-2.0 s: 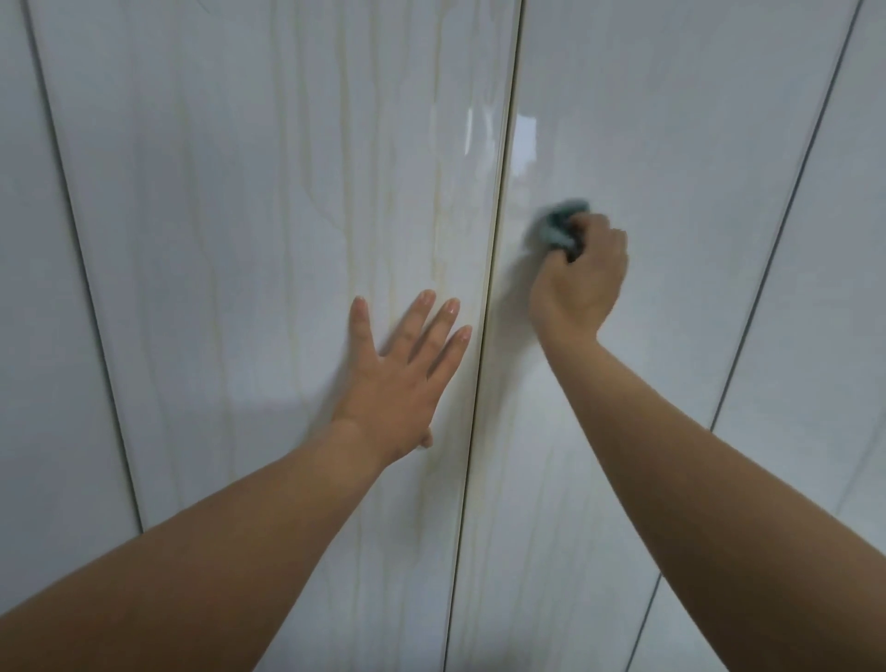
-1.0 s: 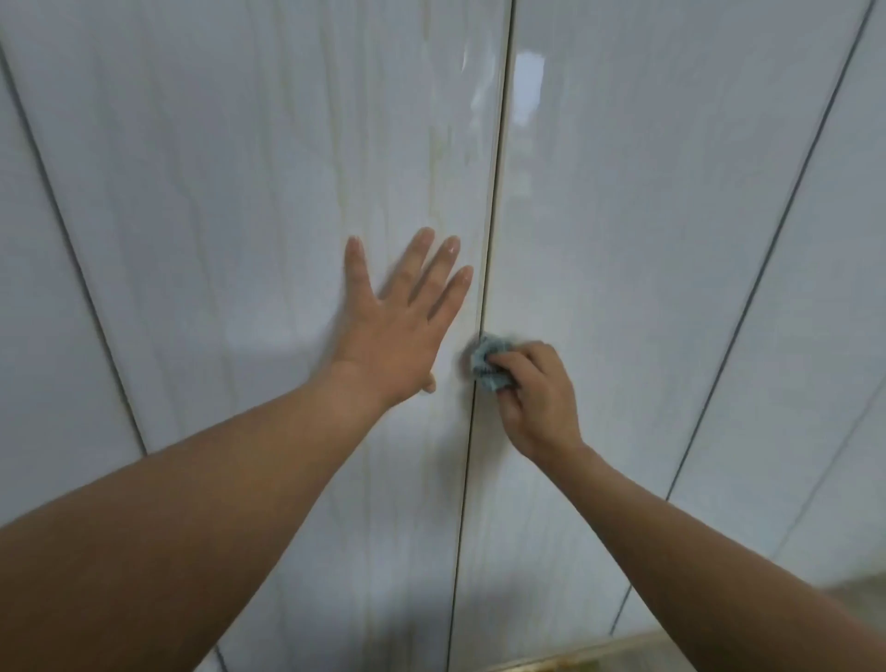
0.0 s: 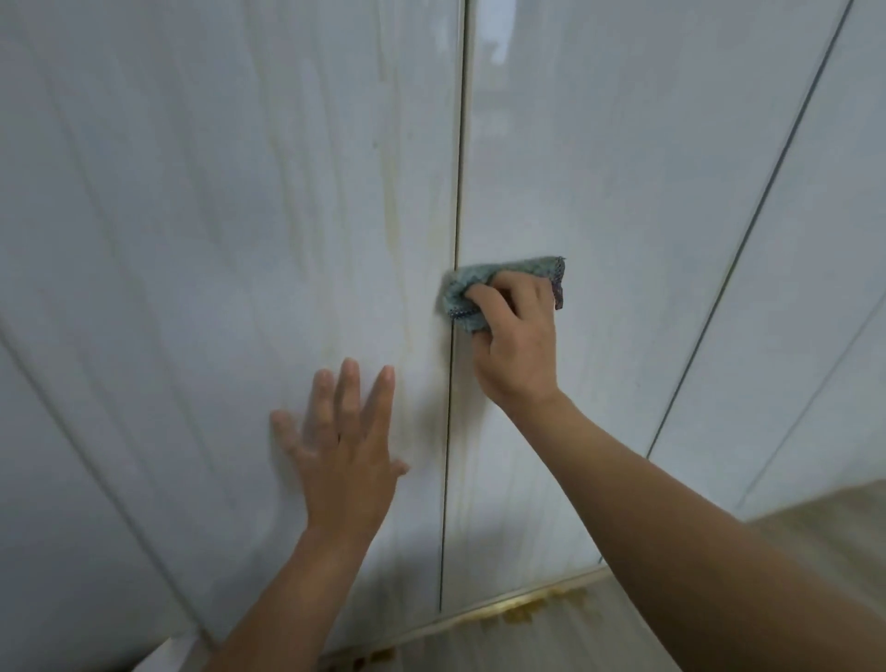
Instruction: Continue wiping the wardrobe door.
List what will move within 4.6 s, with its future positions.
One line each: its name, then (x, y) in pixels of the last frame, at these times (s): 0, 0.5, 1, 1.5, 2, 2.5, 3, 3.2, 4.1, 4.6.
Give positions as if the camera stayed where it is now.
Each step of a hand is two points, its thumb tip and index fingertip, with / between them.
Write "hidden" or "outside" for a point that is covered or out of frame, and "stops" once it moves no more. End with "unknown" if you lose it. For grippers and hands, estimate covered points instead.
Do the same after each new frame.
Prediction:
blue-green cleaning cloth: (501, 288) (492, 319) (533, 307) (548, 376) (554, 368) (636, 276) (602, 328) (595, 381) (686, 320) (656, 407)
left hand: (397, 475)/(378, 371) (399, 465)/(376, 367) (401, 466)/(378, 365) (403, 466)/(376, 364) (405, 463)/(374, 362) (406, 462)/(375, 360) (406, 458)/(373, 361) (415, 459)/(376, 360) (442, 418)/(379, 354) (438, 420)/(375, 360)
right hand: (499, 310)/(477, 289) (491, 338)/(476, 316) (538, 326)/(529, 303) (547, 410)/(531, 383) (552, 396)/(539, 370) (647, 310)/(634, 275) (612, 354)/(601, 327) (592, 405)/(582, 381) (697, 352)/(683, 316) (666, 426)/(654, 400)

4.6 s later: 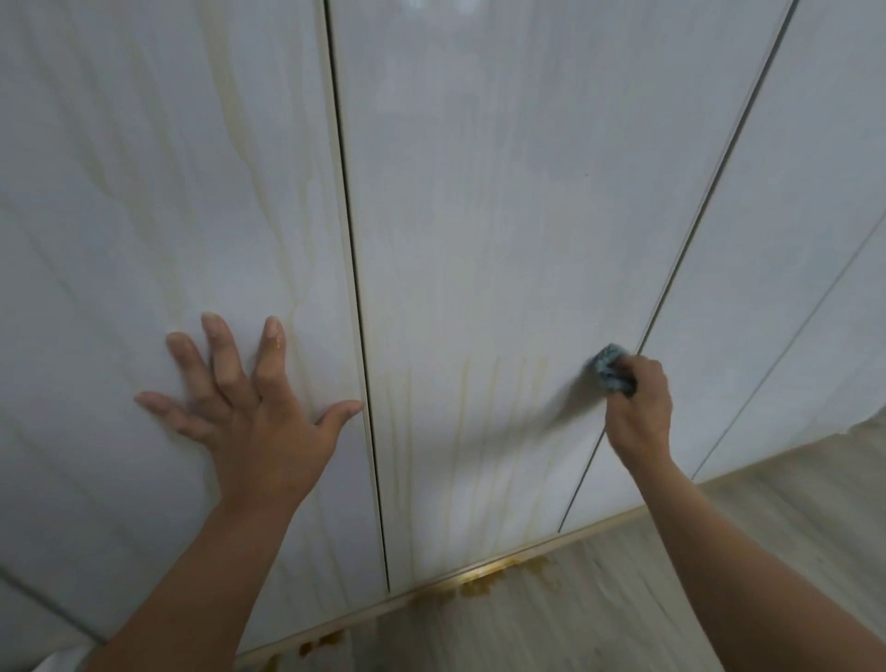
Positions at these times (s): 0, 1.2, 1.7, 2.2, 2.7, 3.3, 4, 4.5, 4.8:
blue-green cleaning cloth: (616, 370) (593, 391) (529, 410) (523, 413) (511, 343) (524, 347) (480, 443) (447, 367) (484, 376)
right hand: (626, 391)/(615, 362) (594, 400)/(591, 389) (536, 426)/(525, 405) (519, 431)/(508, 416) (519, 368)/(510, 342) (532, 369)/(529, 341) (485, 454)/(464, 448) (453, 395)/(442, 367) (480, 396)/(473, 373)

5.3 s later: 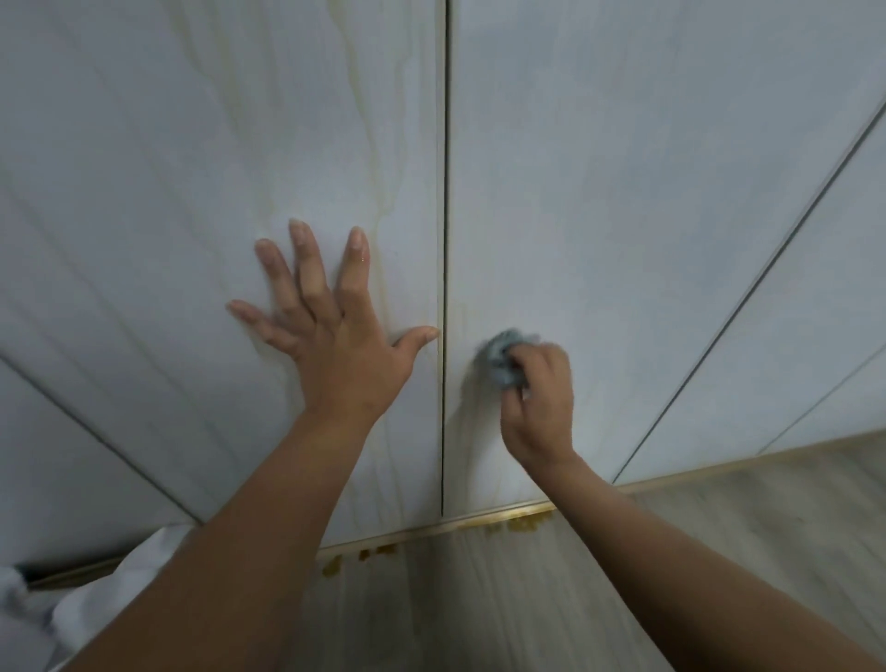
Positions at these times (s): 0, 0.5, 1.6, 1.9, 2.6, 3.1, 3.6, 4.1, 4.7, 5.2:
blue-green cleaning cloth: (509, 358) (502, 384) (477, 438) (486, 394) (559, 362) (533, 428) (537, 440) (605, 359) (576, 411) (656, 357)
left hand: (438, 322)/(345, 233) (438, 319)/(345, 232) (429, 398)/(382, 283) (429, 395)/(383, 284) (429, 415)/(395, 305) (436, 414)/(401, 305) (436, 417)/(397, 306) (446, 414)/(392, 309) (443, 415)/(399, 308) (443, 414)/(400, 309)
right hand: (514, 377)/(504, 357) (490, 392)/(475, 389) (473, 456)/(456, 446) (476, 403)/(467, 398) (565, 375)/(553, 361) (533, 439)/(518, 431) (536, 454)/(521, 448) (601, 375)/(593, 354) (573, 428)/(565, 413) (664, 375)/(665, 353)

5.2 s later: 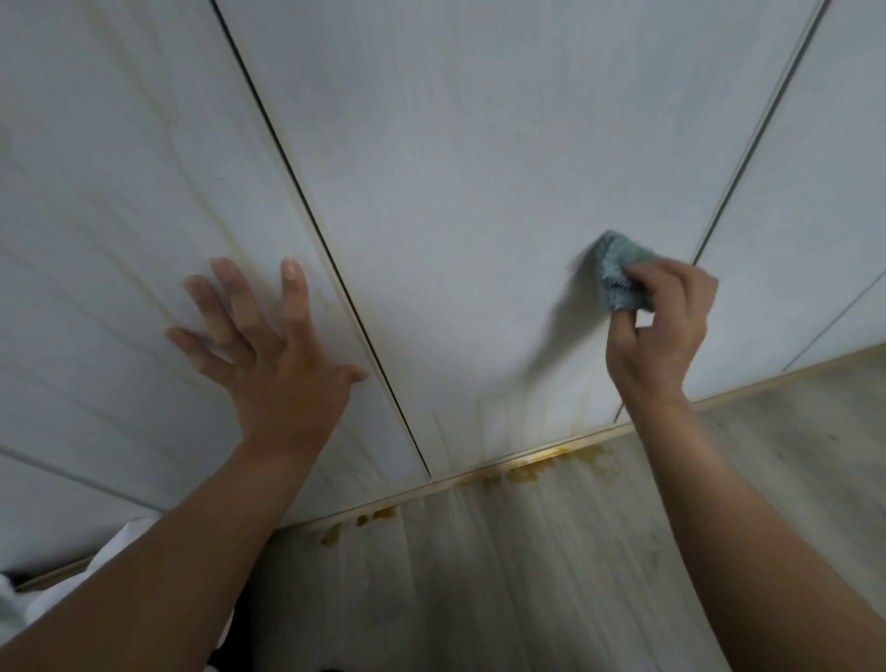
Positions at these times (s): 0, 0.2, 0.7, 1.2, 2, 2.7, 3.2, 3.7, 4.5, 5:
blue-green cleaning cloth: (626, 272) (623, 269) (619, 310) (619, 377) (581, 432) (557, 419) (551, 426) (552, 384) (518, 448) (503, 399)
right hand: (637, 292)/(635, 264) (629, 298)/(626, 265) (620, 340)/(615, 309) (617, 400)/(618, 377) (581, 448)/(584, 434) (551, 438)/(544, 422) (540, 448)/(538, 435) (547, 396)/(551, 381) (506, 475)/(505, 459) (496, 411)/(500, 396)

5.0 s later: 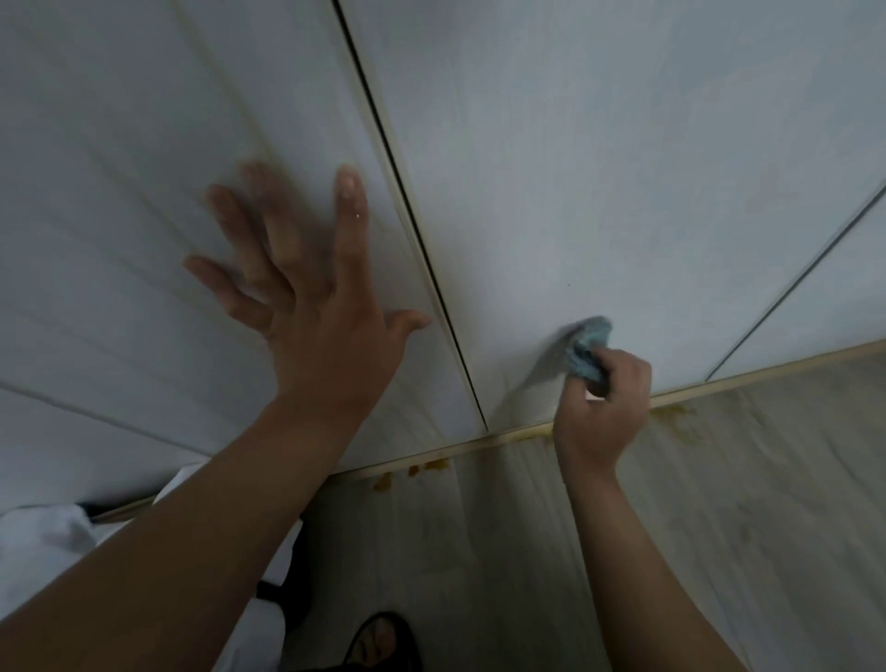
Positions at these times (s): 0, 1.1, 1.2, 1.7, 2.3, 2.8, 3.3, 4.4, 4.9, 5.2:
blue-green cleaning cloth: (590, 353) (545, 396) (545, 400) (573, 380) (507, 407) (516, 417) (539, 429) (503, 442) (720, 448) (692, 426)
left hand: (442, 306)/(318, 166) (451, 305)/(317, 175) (447, 304)/(316, 174) (447, 295)/(320, 166) (444, 304)/(323, 174) (445, 302)/(319, 169) (438, 309)/(311, 170) (431, 305)/(335, 179) (439, 366)/(393, 285) unknown
right hand: (581, 367)/(586, 349) (545, 413)/(545, 399) (539, 412)/(542, 402) (566, 395)/(571, 380) (494, 424)/(492, 407) (508, 438)/(507, 422) (537, 443)/(533, 427) (508, 438)/(510, 429) (737, 428)/(732, 433) (699, 431)/(698, 427)

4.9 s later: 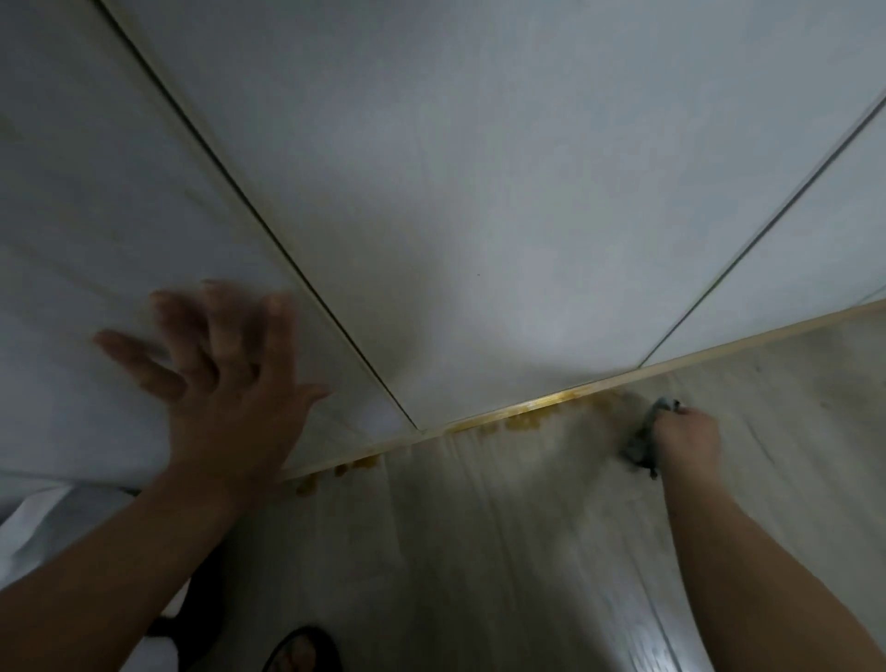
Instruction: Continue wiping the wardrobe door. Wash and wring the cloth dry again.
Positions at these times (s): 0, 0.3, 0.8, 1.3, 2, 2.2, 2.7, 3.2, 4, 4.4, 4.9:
blue-green cleaning cloth: (649, 435) (625, 412) (593, 406) (541, 413) (482, 427) (457, 434) (426, 501) (662, 559) hidden hidden hidden
right hand: (666, 415)/(661, 420) (631, 417)/(630, 413) (600, 398)/(596, 389) (545, 421)/(537, 409) (476, 433)/(470, 423) (454, 443)/(445, 431) (411, 510)/(416, 497) (701, 570)/(635, 479) unknown

